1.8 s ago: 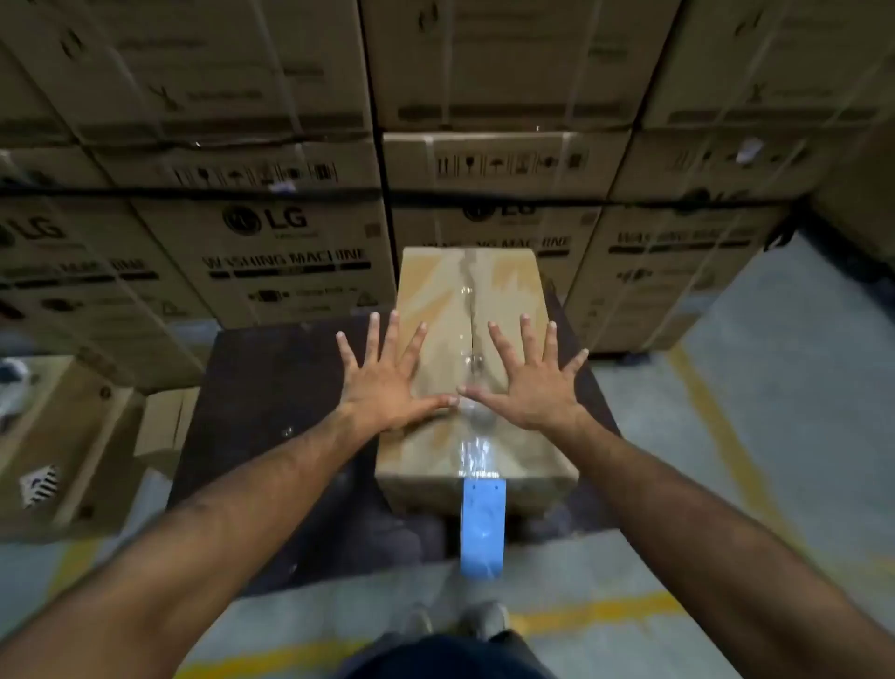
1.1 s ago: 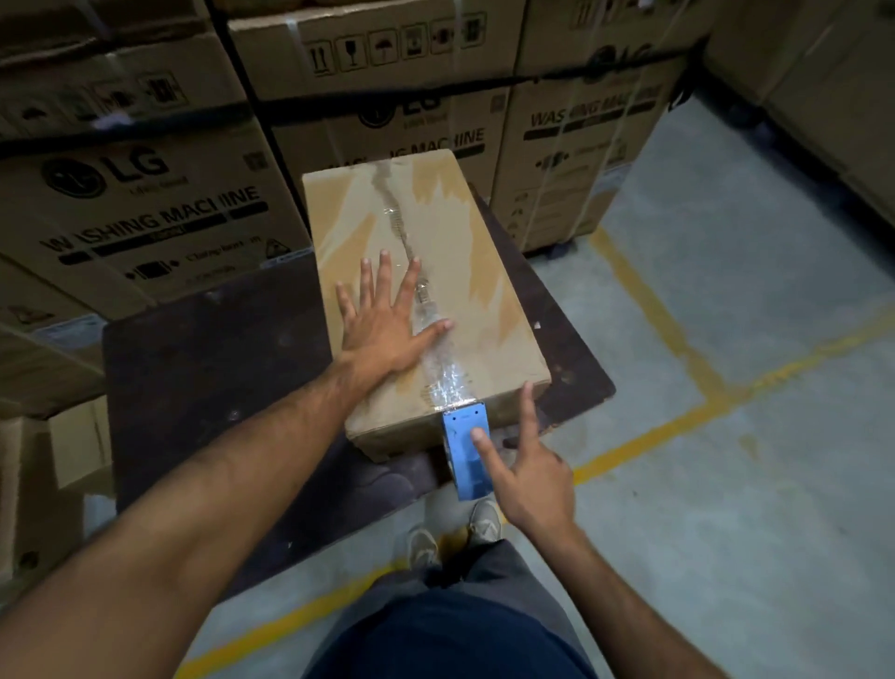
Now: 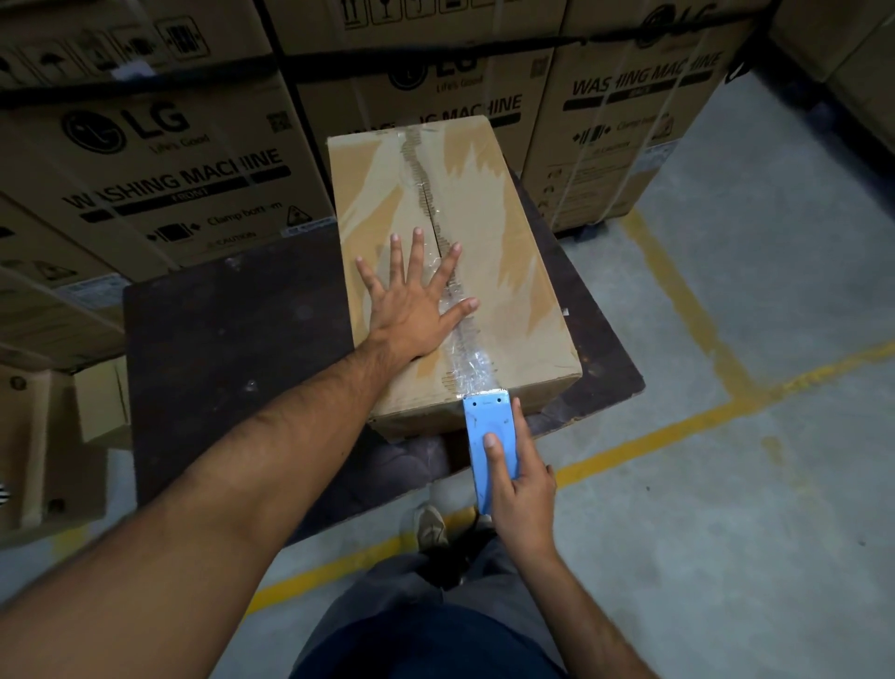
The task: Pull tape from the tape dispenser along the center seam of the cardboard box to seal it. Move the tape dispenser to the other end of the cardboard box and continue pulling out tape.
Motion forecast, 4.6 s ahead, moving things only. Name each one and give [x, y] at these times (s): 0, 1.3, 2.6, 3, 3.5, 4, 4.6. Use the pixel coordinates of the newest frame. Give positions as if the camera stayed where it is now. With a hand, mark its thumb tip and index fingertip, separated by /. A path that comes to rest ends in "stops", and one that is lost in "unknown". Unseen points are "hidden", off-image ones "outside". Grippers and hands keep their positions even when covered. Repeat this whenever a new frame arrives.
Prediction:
blue tape dispenser with clear tape roll: [491, 448] [496, 471] [504, 467] [514, 418] [460, 291] [433, 253] [431, 242]
left hand: [473, 296]/[450, 242] [474, 297]/[447, 250] [487, 414]/[448, 304] [474, 422]/[476, 315] [462, 309]/[448, 225] [423, 269]/[415, 264] [434, 219]/[434, 207]
right hand: [491, 436]/[518, 397] [501, 454]/[516, 420] [509, 452]/[524, 415] [511, 405]/[529, 355] [466, 271]/[473, 218] [405, 236]/[421, 181] [435, 212]/[435, 145]

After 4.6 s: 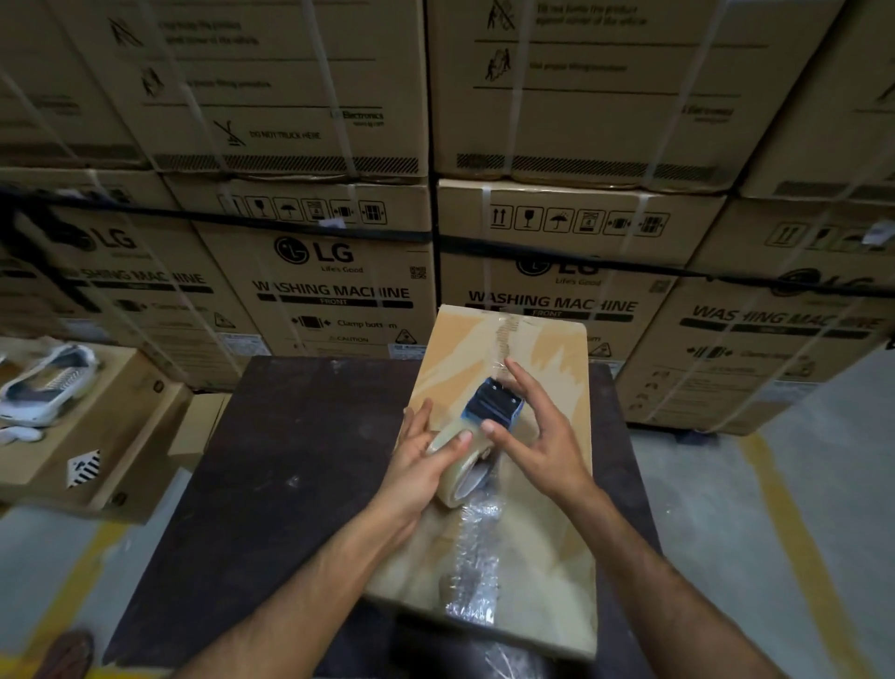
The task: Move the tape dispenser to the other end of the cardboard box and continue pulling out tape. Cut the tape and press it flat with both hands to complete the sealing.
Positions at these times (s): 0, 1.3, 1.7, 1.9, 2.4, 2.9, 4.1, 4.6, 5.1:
left hand: [479, 430]/[483, 420] [503, 459]/[493, 471] [492, 480]/[465, 492] [490, 483]/[464, 496] [458, 387]/[452, 401] [487, 362]/[482, 365] [481, 358]/[485, 360] [488, 366]/[483, 366] [448, 382]/[473, 334]
right hand: [484, 422]/[507, 363] [496, 369]/[499, 368] [491, 347]/[496, 347] [484, 353]/[490, 351] [485, 354]/[488, 351] [487, 348]/[488, 347] [481, 365]/[485, 363] [482, 368]/[486, 366] [493, 362]/[505, 335]

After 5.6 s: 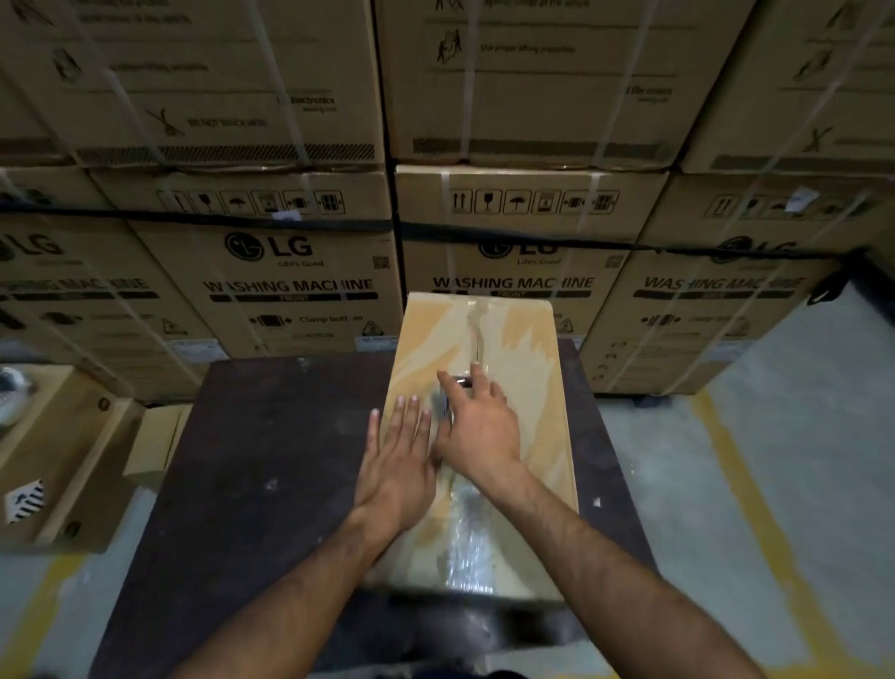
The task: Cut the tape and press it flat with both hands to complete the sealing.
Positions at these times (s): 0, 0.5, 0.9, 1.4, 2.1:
blue tape dispenser with clear tape roll: [459, 406] [582, 360] [609, 451] [599, 492] [606, 507]
right hand: [439, 414]/[444, 368] [589, 372]/[584, 326] [617, 458]/[603, 424] [578, 510]/[579, 472] [487, 444]/[507, 392]

